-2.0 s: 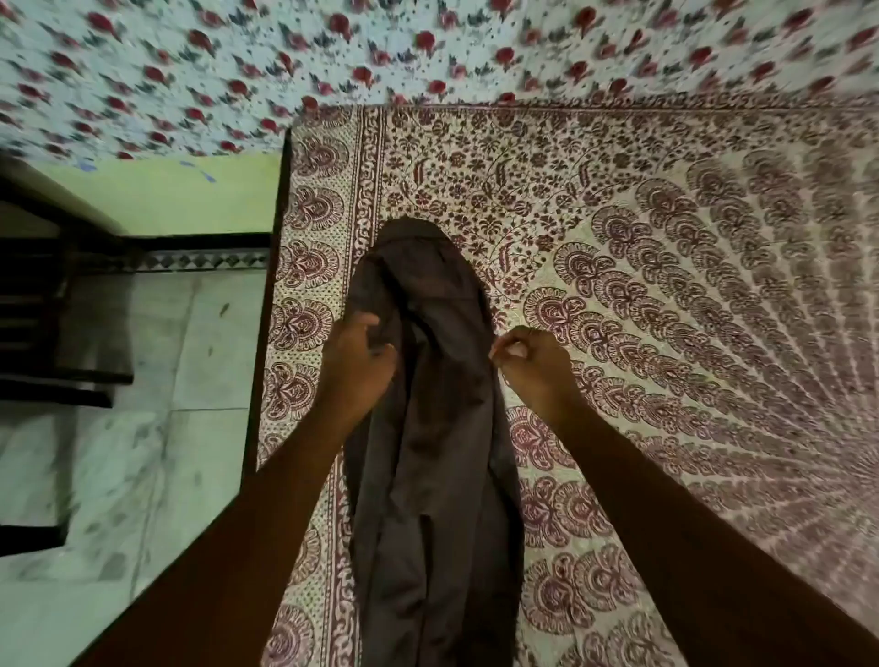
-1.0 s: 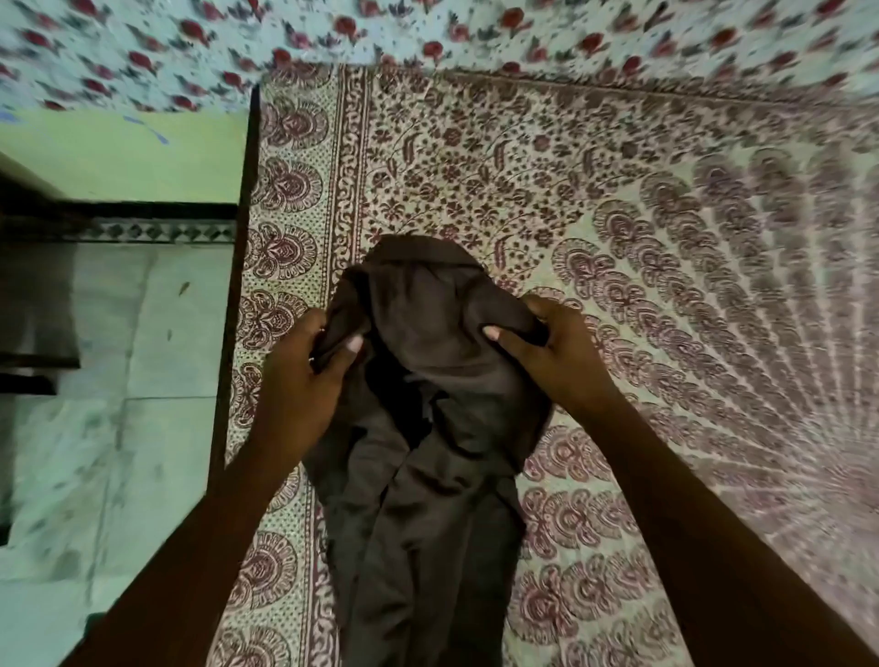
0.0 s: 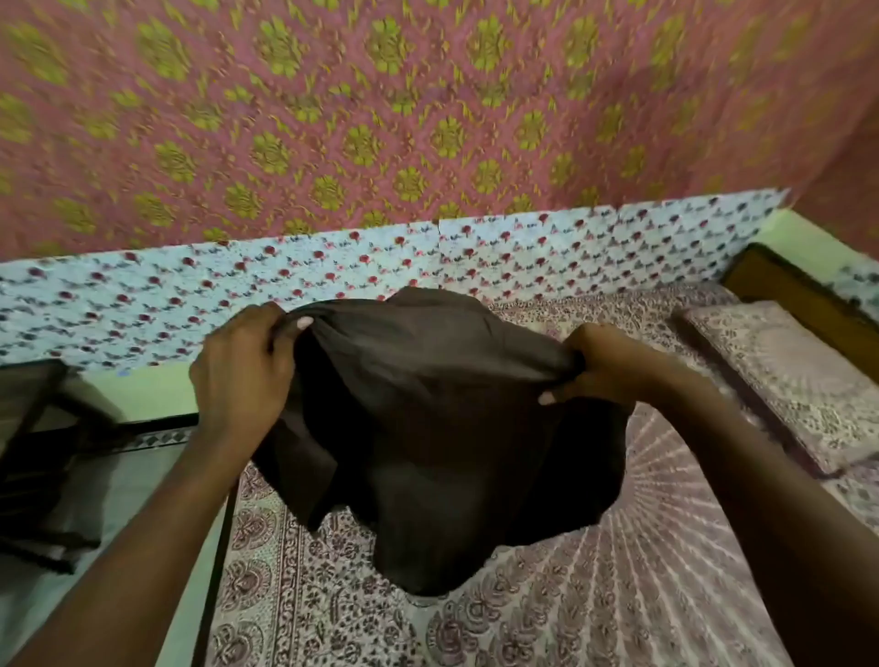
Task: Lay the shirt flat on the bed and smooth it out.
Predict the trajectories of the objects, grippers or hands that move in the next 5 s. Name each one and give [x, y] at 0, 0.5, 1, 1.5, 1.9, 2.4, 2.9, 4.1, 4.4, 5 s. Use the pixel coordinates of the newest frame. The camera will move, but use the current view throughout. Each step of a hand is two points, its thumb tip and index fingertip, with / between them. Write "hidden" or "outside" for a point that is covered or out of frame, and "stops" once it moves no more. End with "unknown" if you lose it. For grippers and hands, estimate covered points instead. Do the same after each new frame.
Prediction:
dark brown long-sleeved shirt: [437, 433] [710, 480] [777, 500] outside outside [718, 517] [616, 453] [556, 452] stops
left hand: [302, 316]/[282, 341] [427, 297]/[402, 315] [468, 358]/[473, 367] [703, 565]/[712, 548] [583, 478]/[591, 455] [527, 409]/[521, 406] [490, 386]/[481, 385] [501, 377]/[494, 384] [496, 368]/[489, 369] [535, 414]/[521, 395]
right hand: [543, 402]/[570, 379] [726, 334]/[750, 318] [856, 320]/outside outside outside [772, 373]/[766, 364] [655, 361]/[646, 353] [552, 376]/[553, 374] [563, 375]/[561, 365] [548, 402]/[544, 385]

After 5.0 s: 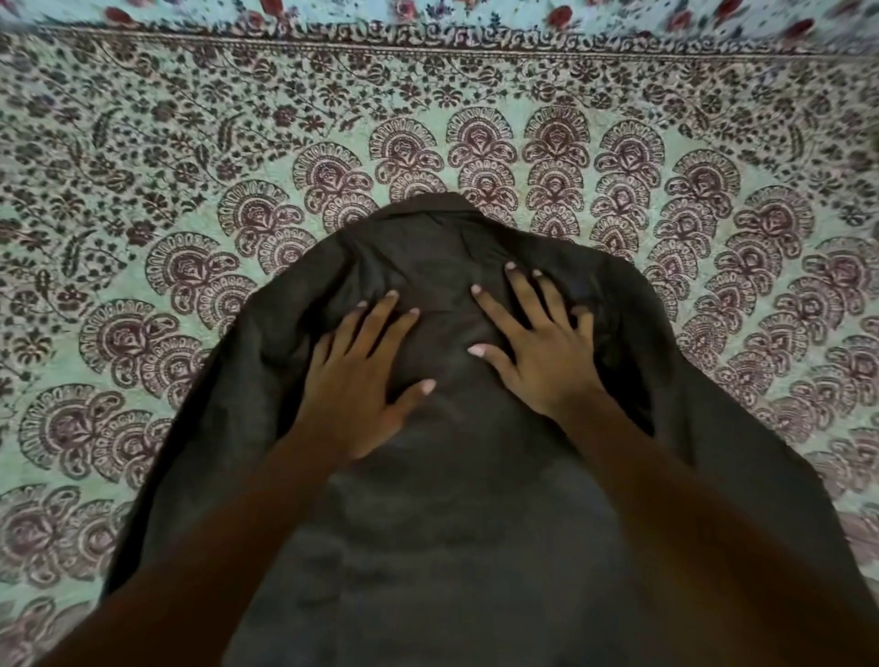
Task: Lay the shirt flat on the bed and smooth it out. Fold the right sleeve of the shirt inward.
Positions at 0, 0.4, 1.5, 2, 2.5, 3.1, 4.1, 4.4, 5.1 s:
dark brown long-sleeved shirt: [453, 481] [441, 496] [458, 582] [449, 611] outside outside [474, 652] [533, 662] [518, 575]
left hand: [427, 381]/[409, 315] [399, 396]/[367, 305] [398, 650]/[365, 565] outside outside outside outside [754, 640]/[716, 544] [738, 624]/[710, 504]
right hand: [479, 342]/[486, 290] [439, 373]/[457, 311] [420, 629]/[426, 551] outside/[438, 660] outside outside outside outside outside

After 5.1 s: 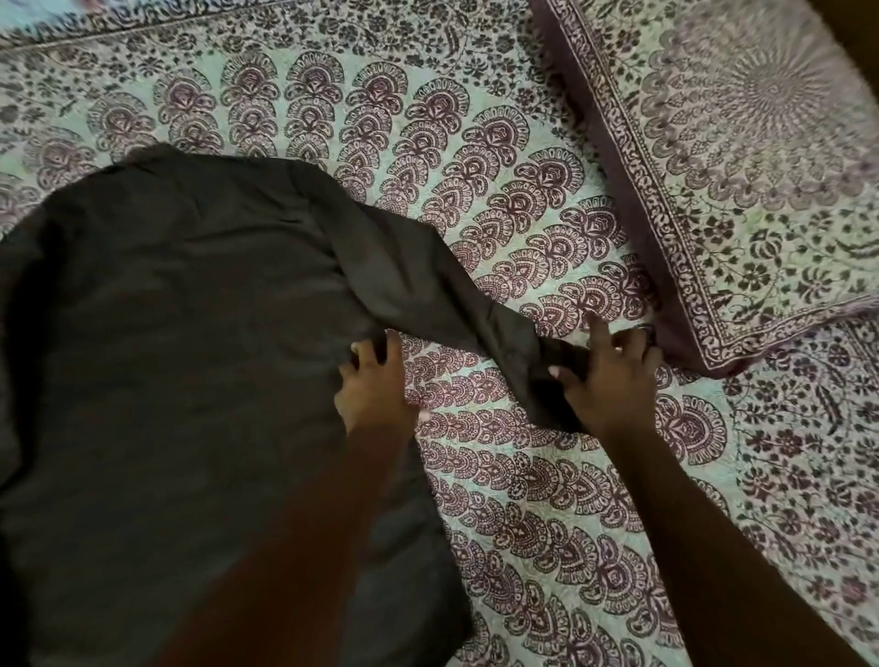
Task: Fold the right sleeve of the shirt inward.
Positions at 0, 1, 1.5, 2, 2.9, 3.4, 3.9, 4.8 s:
dark brown long-sleeved shirt: [213, 406] [298, 327] [353, 285] [281, 312] [208, 394] [215, 378] [286, 305] [224, 429]
left hand: [427, 412]/[389, 329] [501, 242]/[460, 200] [516, 243]/[478, 203] [450, 232]/[434, 201] [337, 302]/[253, 246] [342, 294]/[302, 230] [495, 257]/[463, 208] [435, 439]/[408, 389]
right hand: [553, 371]/[590, 328] [694, 176]/[747, 155] [714, 182]/[732, 126] [564, 256]/[564, 225] [385, 200]/[407, 167] [425, 234]/[427, 194] [554, 233]/[555, 186] [325, 295]/[315, 243]

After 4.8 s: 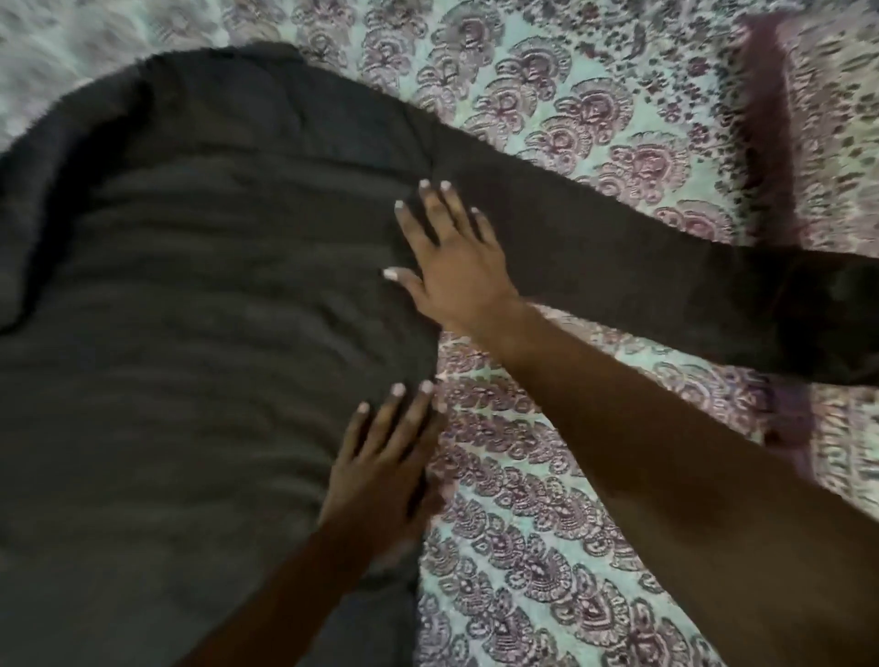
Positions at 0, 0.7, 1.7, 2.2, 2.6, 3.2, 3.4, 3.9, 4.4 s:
dark brown long-sleeved shirt: [227, 371] [181, 377] [152, 436] [137, 453] [150, 429] [128, 439] [131, 445] [112, 440] [76, 444]
left hand: [448, 477]/[440, 408] [363, 568]/[354, 471] outside/[255, 654] outside/[182, 571] outside/[159, 610] [70, 641]/[81, 561] [2, 654]/[3, 576] outside outside
right hand: [393, 268]/[406, 206] [376, 384]/[382, 326] [307, 614]/[338, 548] [206, 586]/[235, 522] outside outside/[387, 650] [168, 593]/[239, 535] outside outside

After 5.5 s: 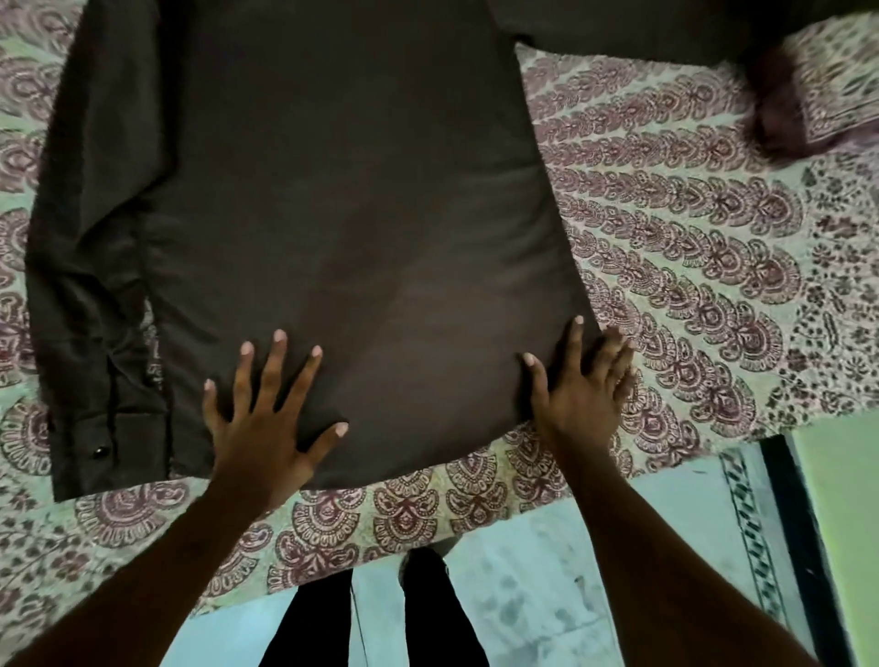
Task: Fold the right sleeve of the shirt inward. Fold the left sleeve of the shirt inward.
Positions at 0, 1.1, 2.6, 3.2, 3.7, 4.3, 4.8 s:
dark brown long-sleeved shirt: [350, 186] [306, 183] [299, 118] [186, 112] [2, 39] outside outside
left hand: [342, 423]/[310, 353] [145, 326]/[147, 284] [52, 173]/[19, 167] outside outside outside outside
right hand: [532, 354]/[581, 320] [214, 425]/[179, 377] [119, 112]/[152, 95] outside outside outside outside

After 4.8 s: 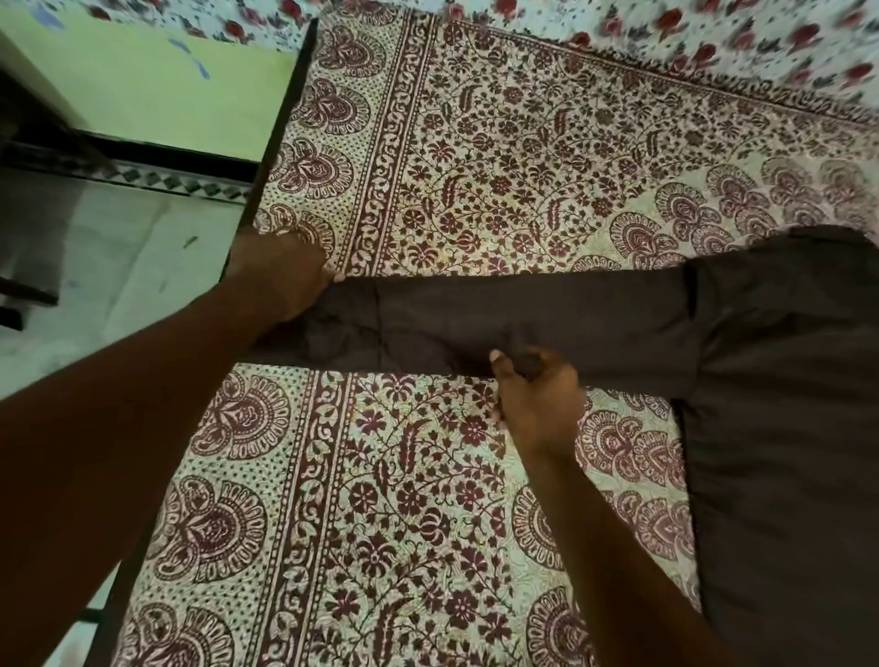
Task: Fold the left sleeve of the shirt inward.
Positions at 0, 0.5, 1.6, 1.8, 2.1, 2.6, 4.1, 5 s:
dark brown long-sleeved shirt: [803, 447] [770, 432] outside outside outside [869, 475] outside outside
left hand: [331, 268]/[302, 260] [362, 350]/[356, 288] [606, 367]/[584, 331] [694, 357]/[700, 319] [740, 344]/[716, 275] [738, 394]/[725, 278] outside/[801, 599] outside
right hand: [499, 352]/[509, 359] [402, 347]/[407, 299] [687, 381]/[680, 345] [747, 393]/[764, 366] [736, 447]/[760, 401] [825, 346]/[851, 315] outside outside

